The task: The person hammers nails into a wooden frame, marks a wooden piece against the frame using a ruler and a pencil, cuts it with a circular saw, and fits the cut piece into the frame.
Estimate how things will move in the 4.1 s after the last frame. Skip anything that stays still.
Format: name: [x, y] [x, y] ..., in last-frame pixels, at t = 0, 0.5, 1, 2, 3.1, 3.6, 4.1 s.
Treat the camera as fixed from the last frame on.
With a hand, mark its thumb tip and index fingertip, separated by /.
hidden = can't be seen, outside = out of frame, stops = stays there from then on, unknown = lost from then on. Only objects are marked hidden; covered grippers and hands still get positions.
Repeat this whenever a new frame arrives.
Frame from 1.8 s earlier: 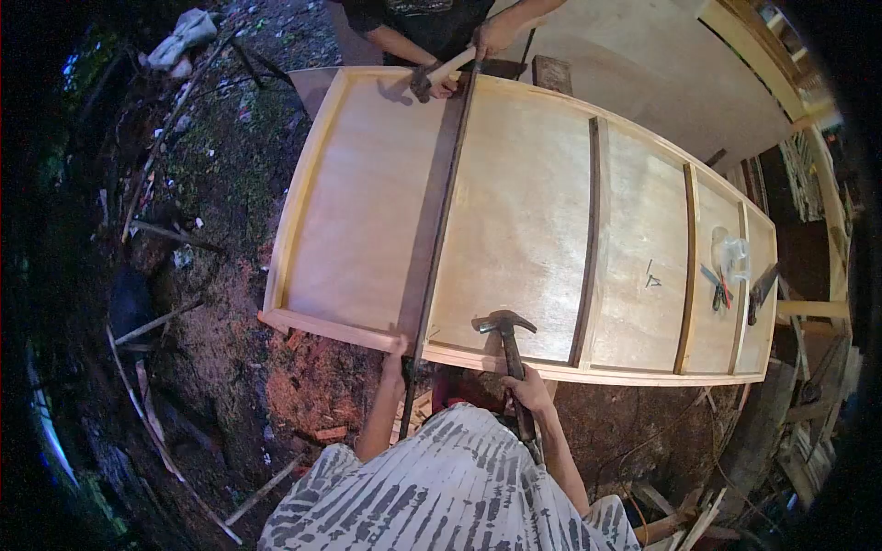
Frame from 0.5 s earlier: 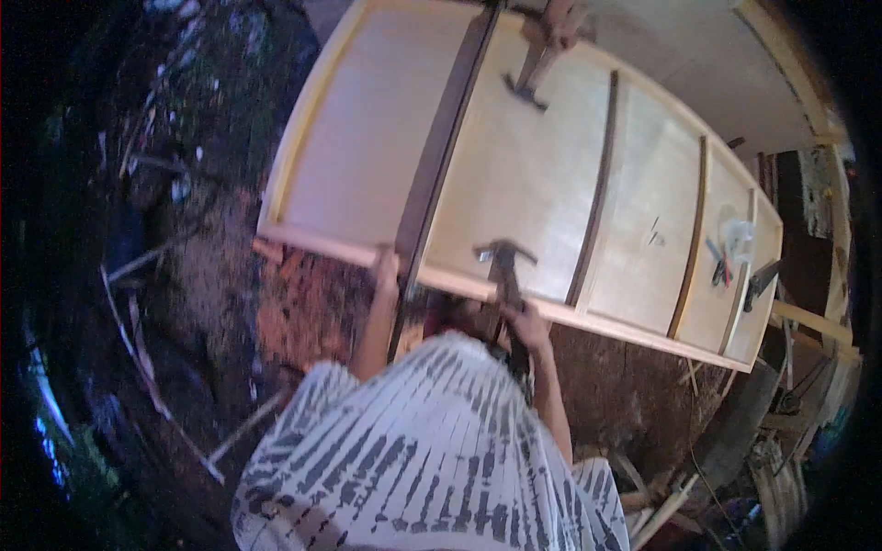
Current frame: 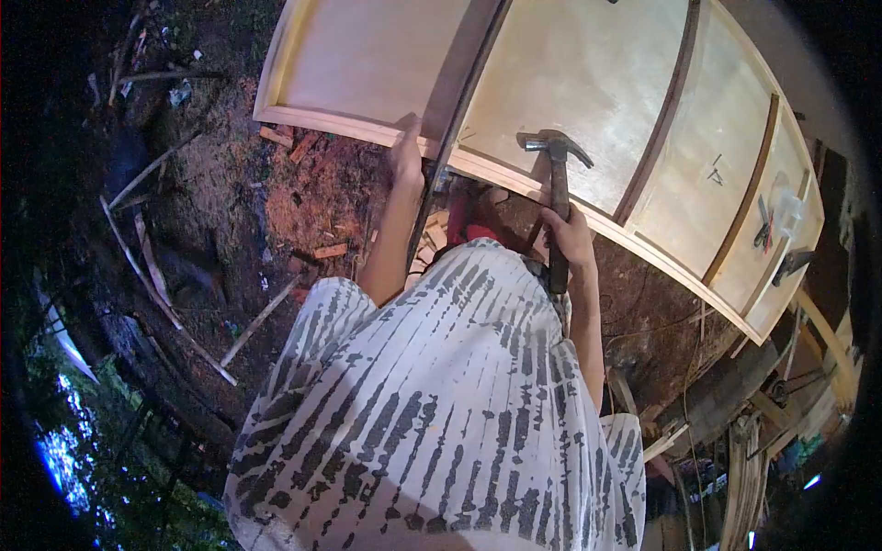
left hand: [416, 121]/[418, 124] [414, 124]/[413, 132] [397, 130]/[396, 143] [349, 128]/[364, 133] [362, 138]/[371, 139] [388, 110]/[403, 117] [376, 100]/[386, 103]
right hand: [544, 210]/[548, 210] [512, 227]/[523, 227] [479, 180]/[477, 181] [469, 186]/[472, 188] [491, 179]/[484, 175] [495, 162]/[485, 161] [533, 179]/[536, 165]

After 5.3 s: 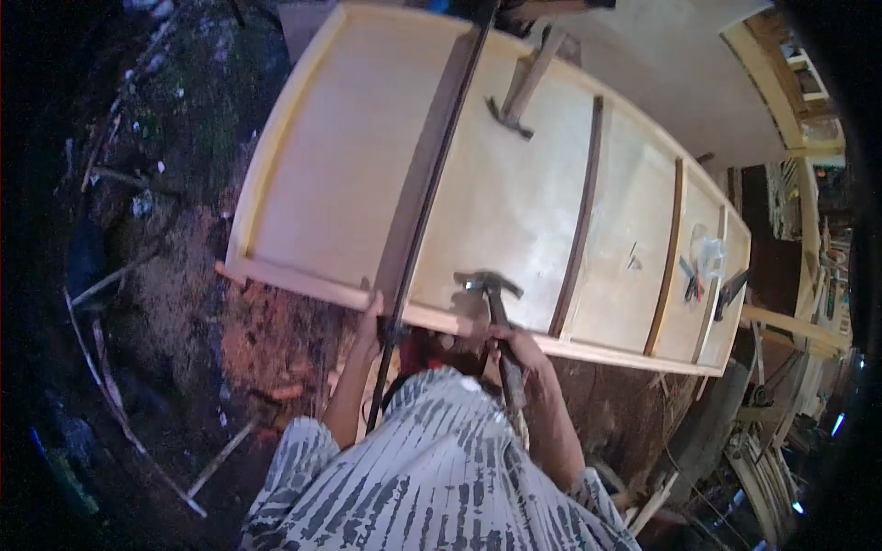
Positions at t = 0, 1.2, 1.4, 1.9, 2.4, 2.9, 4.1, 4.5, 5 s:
claw hammer with dark handle: [500, 324] [546, 287] [470, 332] [506, 320] [547, 310] [529, 310] [485, 311] [496, 311] [500, 314]
left hand: [379, 288]/[384, 288] [353, 300]/[361, 297] [355, 296]/[363, 296] [359, 292]/[367, 292] [354, 296]/[363, 295] [361, 293]/[370, 292] [356, 290]/[366, 292] [345, 285]/[353, 286] [393, 341]/[371, 333]
right hand: [491, 327]/[486, 334] [534, 294]/[532, 301] [474, 347]/[481, 341] [503, 329]/[505, 334] [535, 318]/[532, 327] [517, 309]/[518, 323] [483, 329]/[489, 315] [521, 333]/[523, 316] [618, 267]/[623, 266]

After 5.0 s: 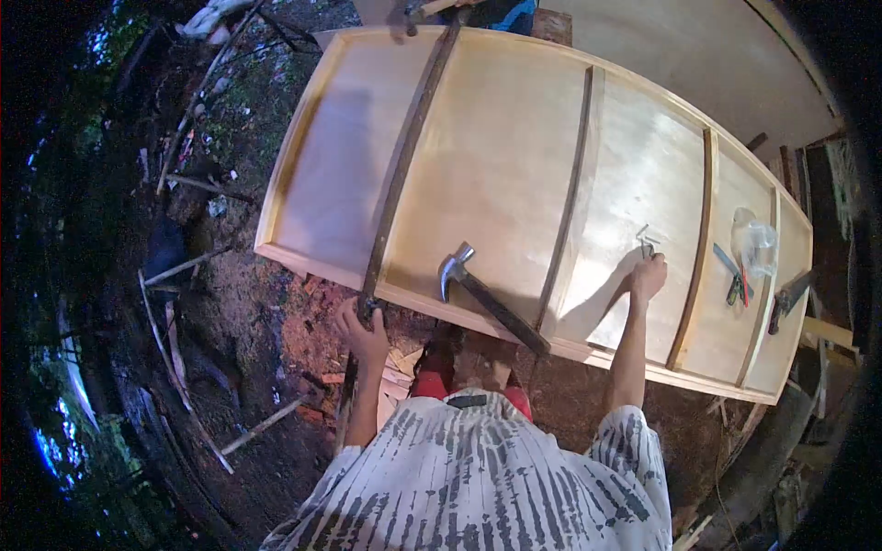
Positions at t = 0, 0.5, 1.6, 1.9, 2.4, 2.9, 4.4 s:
claw hammer with dark handle: [485, 298] [485, 298] [414, 218] [385, 218] [392, 191] [392, 229] [388, 188]
small metal nail: [646, 252] [453, 304] [384, 291] hidden hidden hidden hidden
left hand: [372, 313]/[351, 303] [454, 308]/[462, 298] [379, 296]/[379, 293] [379, 302]/[377, 298] [381, 304]/[376, 301] [381, 303]/[378, 299] [393, 305]/[388, 298]
right hand: [644, 257]/[650, 257] [456, 316]/[457, 313] [429, 248]/[432, 237] [370, 238]/[375, 216] [368, 223]/[376, 207] [372, 246]/[382, 227] [382, 227]/[392, 210]

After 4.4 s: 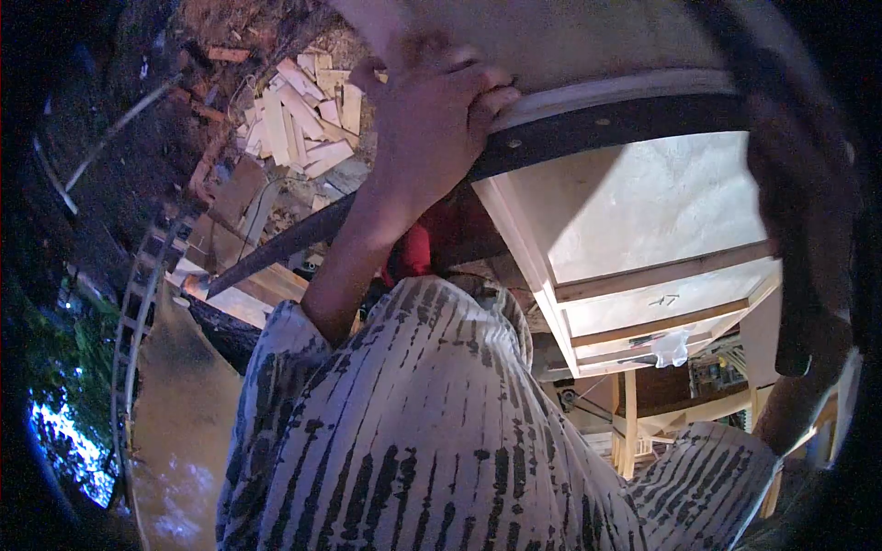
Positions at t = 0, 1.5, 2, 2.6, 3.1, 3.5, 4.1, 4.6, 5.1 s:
claw hammer with dark handle: [786, 152] [834, 173] [786, 169] [788, 164] [668, 181] [577, 200] [661, 293] [567, 275] [554, 258]
left hand: [497, 100]/[496, 77] [476, 119]/[464, 89] [468, 113]/[455, 86] [472, 123]/[455, 84] [470, 124]/[440, 99] [469, 119]/[453, 92] [475, 123]/[467, 103] [461, 58]/[443, 27] [425, 109]/[397, 86]
right hand: [718, 122]/[715, 83] [794, 176]/[787, 154] [715, 163]/[727, 128] [765, 139]/[751, 195] [645, 172]/[645, 200] [603, 200]/[612, 185] [632, 268]/[633, 270] [552, 281]/[553, 281] [529, 262]/[556, 238]

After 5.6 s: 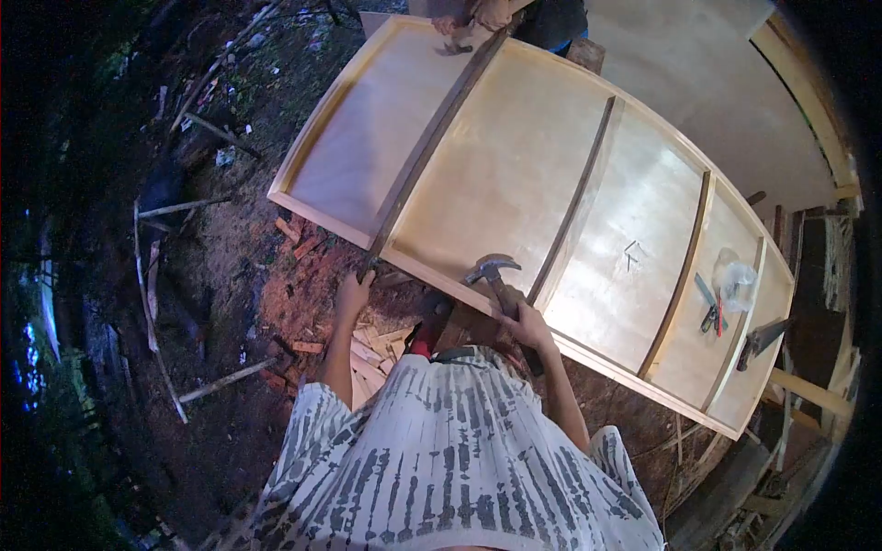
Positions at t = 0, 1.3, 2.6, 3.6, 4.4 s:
claw hammer with dark handle: [507, 303] [529, 318] hidden hidden hidden
pale wooden planks: hidden hidden [640, 550] [662, 542] outside
left hand: [373, 273]/[360, 277] [495, 290]/[505, 262] [588, 344]/[588, 339] [654, 456]/[654, 454] [679, 521]/[687, 516]
right hand: [498, 315]/[512, 303] [524, 422]/[525, 421] [551, 488]/[548, 483] [656, 525]/[662, 531] [691, 533]/[689, 531]

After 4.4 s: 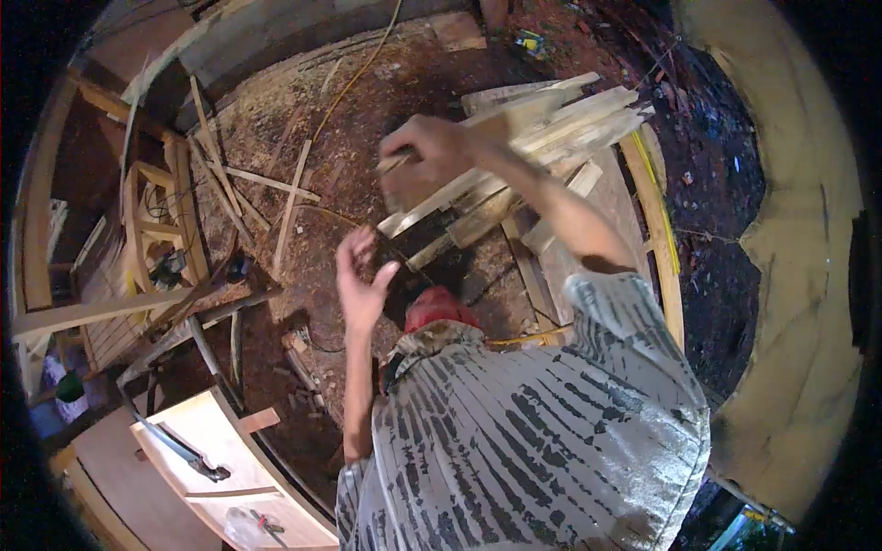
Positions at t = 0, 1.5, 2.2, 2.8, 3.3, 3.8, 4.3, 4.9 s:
pale wooden planks: [475, 135] [284, 500] outside outside [292, 530] [297, 541] [304, 531] [313, 530]
left hand: [392, 258]/[364, 233] [270, 450]/[261, 448] [298, 525]/[292, 547] outside outside outside [364, 550]/outside [376, 546]/outside
right hand: [388, 189]/[390, 169] [369, 356]/[335, 344] [286, 440]/[263, 439] [285, 510]/[269, 515] [268, 443]/[250, 455] [275, 440]/[255, 448] [287, 447]/[265, 454] [293, 448]/[273, 453]

